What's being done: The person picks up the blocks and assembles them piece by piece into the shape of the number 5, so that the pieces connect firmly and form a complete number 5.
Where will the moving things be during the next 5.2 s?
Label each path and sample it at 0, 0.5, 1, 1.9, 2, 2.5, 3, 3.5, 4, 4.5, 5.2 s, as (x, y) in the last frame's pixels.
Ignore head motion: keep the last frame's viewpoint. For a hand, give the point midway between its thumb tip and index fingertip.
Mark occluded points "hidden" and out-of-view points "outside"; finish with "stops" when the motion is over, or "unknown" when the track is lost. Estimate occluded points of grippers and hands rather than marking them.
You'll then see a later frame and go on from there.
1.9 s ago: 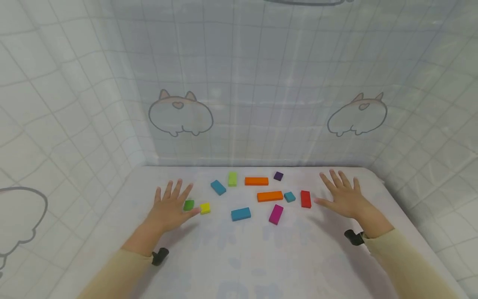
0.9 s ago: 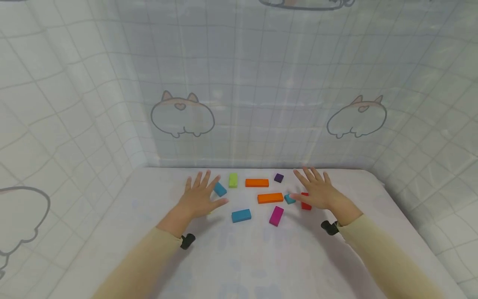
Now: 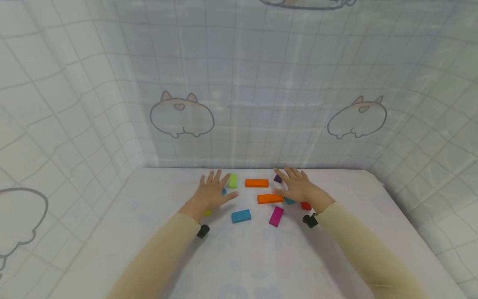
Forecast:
lime green block: (233, 180) (233, 180) (233, 180) (233, 180) (233, 179) (235, 181) (239, 183) (240, 184) stops
right hand: (269, 181) (263, 180) (262, 178) (261, 185) stops

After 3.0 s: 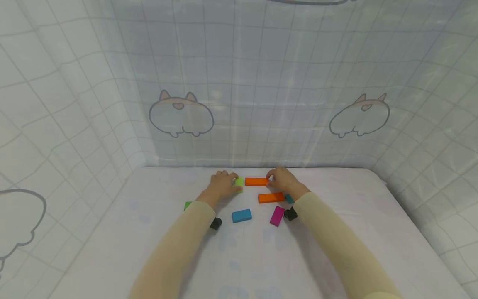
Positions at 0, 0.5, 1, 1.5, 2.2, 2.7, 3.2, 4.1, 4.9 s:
right hand: (261, 184) (260, 184) (260, 186) (260, 188) (260, 187) (272, 176) (275, 179) (271, 183) (271, 186)

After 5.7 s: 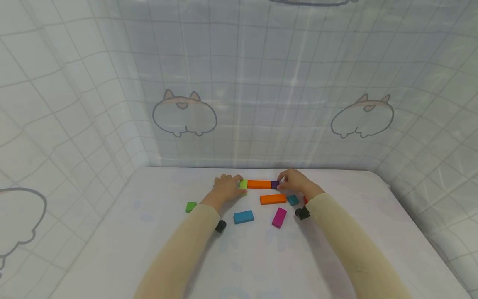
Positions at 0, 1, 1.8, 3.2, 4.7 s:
blue rectangular block: hidden hidden hidden (222, 189) (233, 197)
left hand: (238, 186) (238, 186) (238, 181) (215, 187) (227, 198)
right hand: (271, 186) (271, 186) (272, 180) (274, 196) (272, 202)

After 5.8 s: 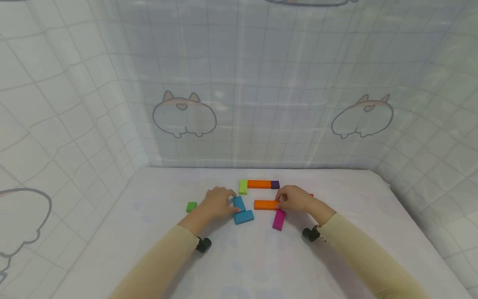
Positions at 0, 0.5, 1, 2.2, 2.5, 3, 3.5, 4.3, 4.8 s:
left hand: (231, 205) (234, 205) (235, 203) (235, 202) (235, 198) stops

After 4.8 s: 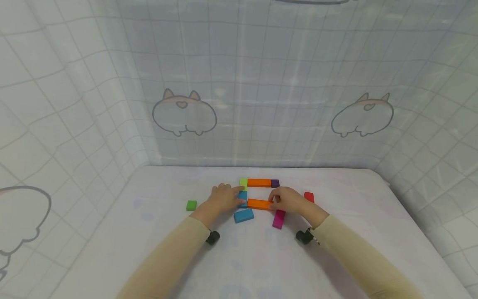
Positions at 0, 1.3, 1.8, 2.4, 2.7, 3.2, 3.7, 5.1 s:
small teal square block: hidden hidden (292, 198) (292, 198) (292, 198) (290, 198) (282, 201) (279, 206)
right hand: (263, 207) (265, 201) (282, 192) (287, 197) (287, 198) (285, 199) (276, 202) (274, 209)

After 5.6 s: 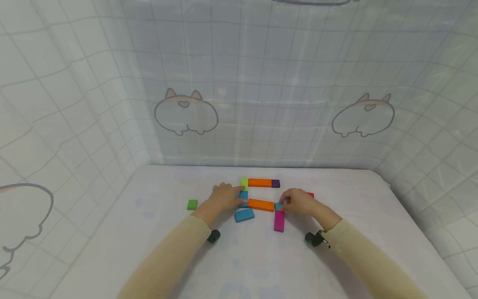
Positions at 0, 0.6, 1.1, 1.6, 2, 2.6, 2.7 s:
right hand: (274, 209) (274, 209) (274, 208) (275, 212) (275, 218) (275, 220) unknown

